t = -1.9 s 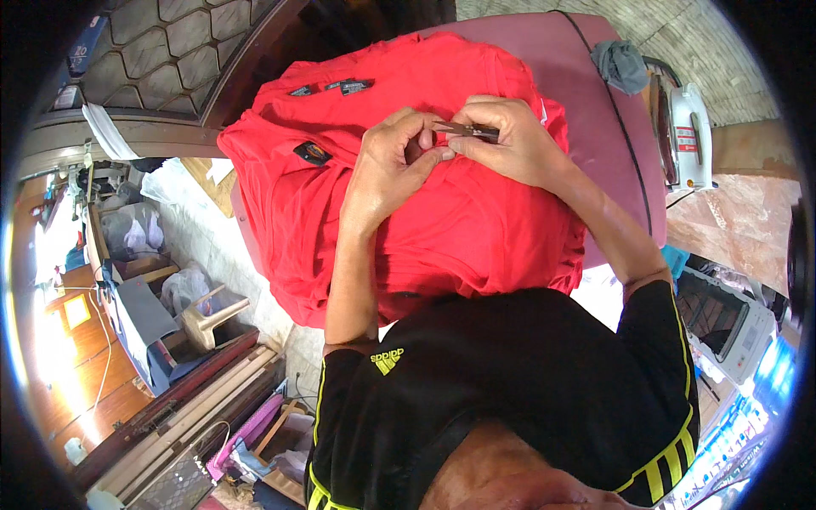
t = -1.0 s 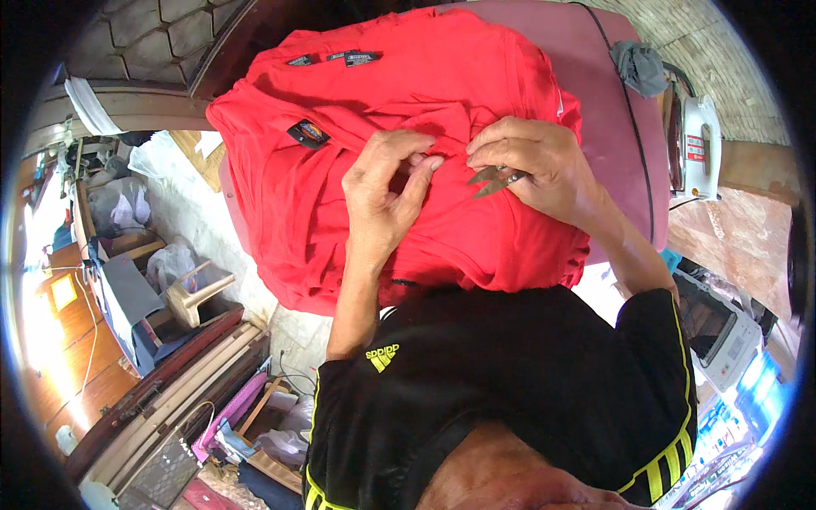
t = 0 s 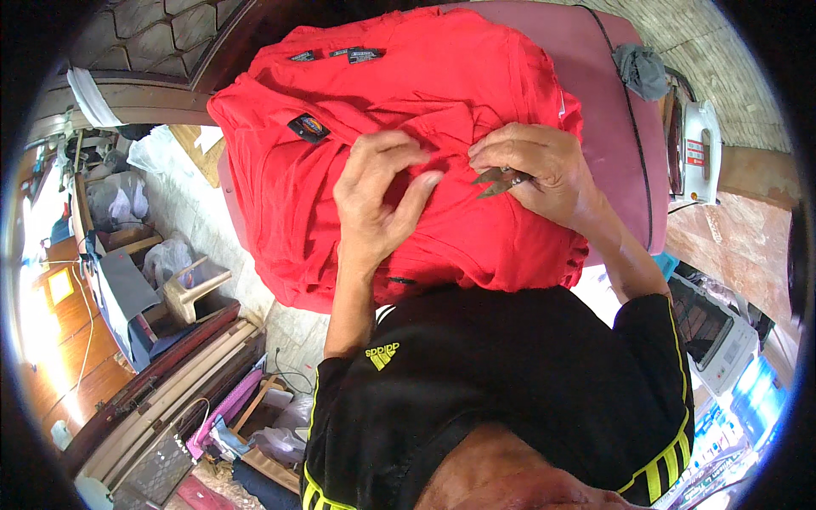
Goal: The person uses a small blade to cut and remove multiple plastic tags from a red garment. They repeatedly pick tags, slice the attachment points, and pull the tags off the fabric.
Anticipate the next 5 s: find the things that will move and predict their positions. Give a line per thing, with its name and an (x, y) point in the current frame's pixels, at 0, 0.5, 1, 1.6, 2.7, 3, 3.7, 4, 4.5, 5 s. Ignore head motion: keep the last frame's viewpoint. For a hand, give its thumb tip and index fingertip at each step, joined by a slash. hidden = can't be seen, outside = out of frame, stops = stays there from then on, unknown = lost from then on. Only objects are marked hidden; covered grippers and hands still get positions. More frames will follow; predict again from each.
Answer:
metal thread snips: (502, 178) (514, 139) (508, 116) (469, 105) (465, 73) (542, 144) (503, 212) (467, 204) (492, 157) (458, 182)
red T-shirt with logo label: (433, 201) (439, 202) (425, 176) (421, 180) (408, 178) (423, 179) (417, 222) (418, 228) (423, 222) (426, 227)
left hand: (431, 177)/(420, 173) (429, 170)/(428, 161) (454, 165)/(431, 136) (412, 105)/(412, 99) (401, 113)/(416, 107) (433, 195)/(407, 168) (421, 202)/(405, 153) (427, 204)/(407, 149) (438, 195)/(424, 185) (436, 199)/(406, 180)
right hand: (505, 169)/(481, 159) (487, 150)/(480, 125) (480, 130)/(471, 112) (441, 126)/(442, 93) (455, 96)/(452, 101) (518, 144)/(493, 138) (475, 221)/(469, 188) (442, 210)/(444, 184) (458, 172)/(464, 163) (465, 185)/(464, 174)

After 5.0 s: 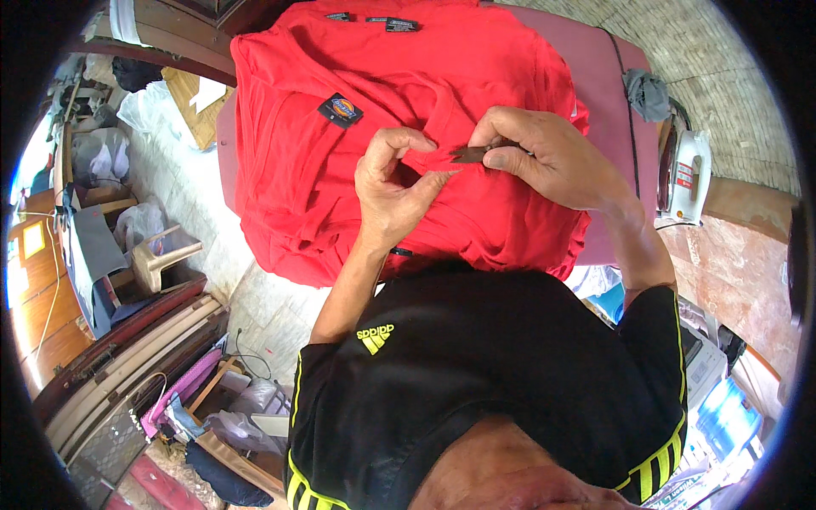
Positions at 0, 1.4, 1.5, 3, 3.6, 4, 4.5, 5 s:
metal thread snips: (479, 153) (477, 131) (484, 122) (461, 118) (484, 153) (489, 168) (492, 168) (501, 216)
red T-shirt with logo label: (440, 194) (433, 186) (436, 186) (446, 172) (437, 166) (439, 167) (425, 166) (407, 164)
left hand: (451, 170)/(426, 145) (457, 159)/(438, 111) (460, 161)/(439, 108) (432, 143)/(400, 105) (426, 159)/(422, 175) (428, 162)/(425, 170) (411, 147)/(400, 142) (377, 166)/(368, 162)
right hand: (487, 157)/(486, 147) (478, 143)/(476, 118) (478, 136)/(475, 110) (469, 126)/(458, 113) (479, 146)/(471, 137) (484, 158)/(467, 140) (480, 173)/(467, 146) (508, 225)/(489, 211)

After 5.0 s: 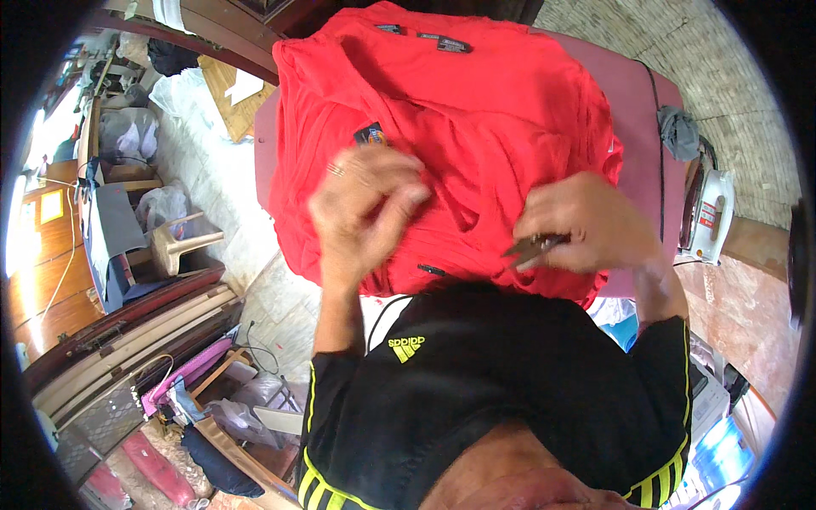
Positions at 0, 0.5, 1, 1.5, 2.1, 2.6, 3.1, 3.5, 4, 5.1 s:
metal thread snips: (535, 247) (442, 114) (448, 118) (407, 154) (388, 177) (418, 202) (435, 230) (434, 236) (441, 215) (428, 191)
red T-shirt with logo label: (453, 189) (428, 185) (424, 187) (392, 196) (388, 211) (383, 202) (396, 190) (395, 191) (397, 181) (387, 201)
left hand: (422, 188)/(415, 183) (369, 127)/(376, 113) (383, 130)/(382, 124) (330, 186)/(327, 193) (350, 205)/(347, 209) (244, 253)/(245, 253) (355, 162)/(366, 143) (350, 179)/(344, 159) (384, 167)/(382, 156) (229, 203)/(210, 190)
right hand: (541, 257)/(525, 242) (439, 123)/(440, 123) (429, 138)/(423, 119) (413, 167)/(400, 145) (404, 187)/(391, 165) (422, 219)/(410, 191) (449, 239)/(434, 218) (451, 246)/(439, 224) (438, 236)/(429, 214) (430, 214)/(417, 192)

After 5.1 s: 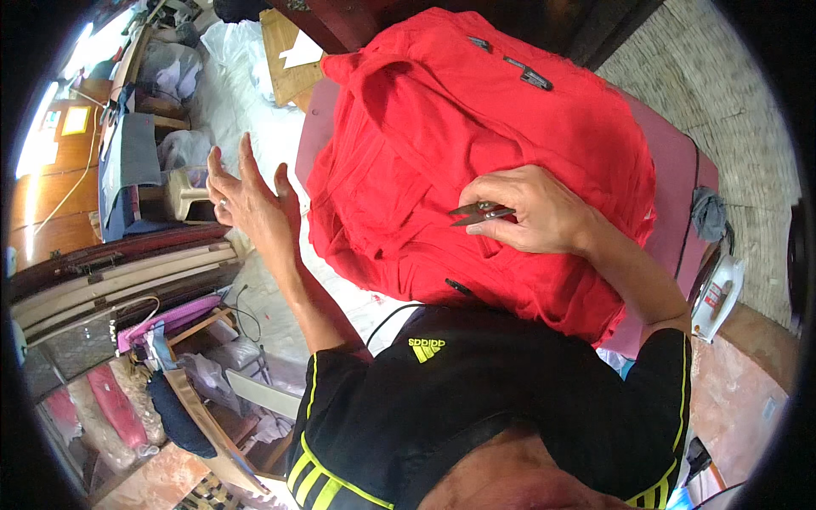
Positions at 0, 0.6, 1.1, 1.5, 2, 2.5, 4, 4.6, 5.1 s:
metal thread snips: (482, 212) (481, 209) (443, 164) (430, 167) (434, 165) (440, 164) (466, 162) (448, 159) (443, 159)
left hand: (273, 165)/(257, 147) (424, 169)/(421, 160) (403, 158)/(399, 160) (406, 157)/(400, 159) (405, 157)/(403, 163) (411, 158)/(406, 161) (421, 178)/(416, 153) (416, 177)/(402, 168) (415, 174)/(403, 171)
right hand: (478, 234)/(471, 210) (473, 233)/(469, 201) (452, 175)/(457, 157) (442, 174)/(449, 160) (447, 170)/(446, 155) (451, 171)/(457, 158) (456, 173)/(462, 155) (452, 166)/(457, 151) (450, 163)/(448, 151)

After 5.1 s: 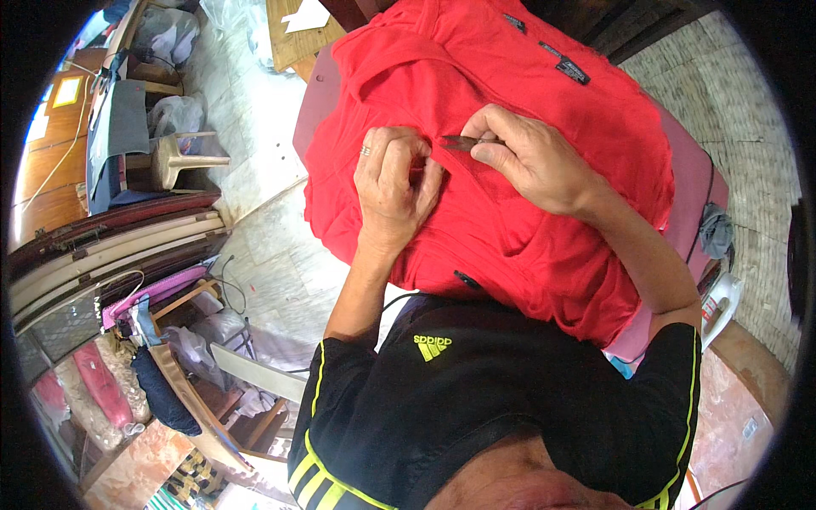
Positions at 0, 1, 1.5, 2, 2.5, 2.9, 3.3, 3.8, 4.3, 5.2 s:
metal thread snips: (467, 143) (491, 155) (428, 76) (461, 28) (447, 12) (459, 81) (477, 88) (467, 65) (466, 62) (451, 71)
red T-shirt with logo label: (462, 207) (440, 201) (434, 175) (447, 153) (458, 153) (435, 166) (438, 177) (442, 176) (447, 175) (451, 177)
left hand: (431, 156)/(421, 151) (367, 105)/(341, 99) (389, 87)/(349, 62) (390, 85)/(366, 56) (382, 67)/(399, 56) (359, 120)/(348, 108) (364, 108)/(355, 90) (387, 64)/(402, 62) (396, 49)/(403, 58) (412, 43)/(417, 31)
right hand: (475, 148)/(472, 135) (471, 169)/(478, 147) (418, 73)/(412, 56) (441, 34)/(428, 20) (419, 29)/(414, 25) (430, 100)/(426, 69) (446, 101)/(439, 87) (443, 81)/(444, 85) (446, 76)/(450, 86) (416, 89)/(417, 52)

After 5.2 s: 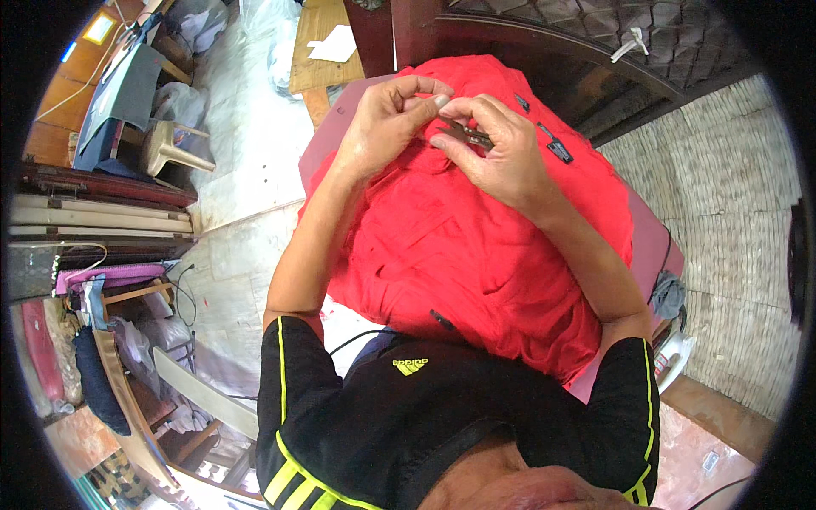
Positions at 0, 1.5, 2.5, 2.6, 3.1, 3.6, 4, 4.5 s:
metal thread snips: (469, 134) (532, 345) (543, 321) (535, 309) (548, 322) (533, 310) (540, 314) (528, 335)
red T-shirt with logo label: (446, 223) (467, 265) (489, 277) (495, 280) (514, 284) (500, 272) stops
left hand: (440, 102)/(445, 93) (335, 148)/(334, 131) (492, 304)/(514, 291) (490, 312)/(511, 296) (487, 272)/(488, 276) (483, 278)/(485, 291) (491, 283)/(490, 293) (485, 304)/(492, 303)
right hand: (437, 143)/(447, 112) (538, 345)/(535, 333) (550, 327)/(539, 303) (546, 321)/(524, 297) (558, 317)/(558, 313) (538, 309)/(538, 295) (544, 313)/(544, 304) (535, 325)/(542, 323)

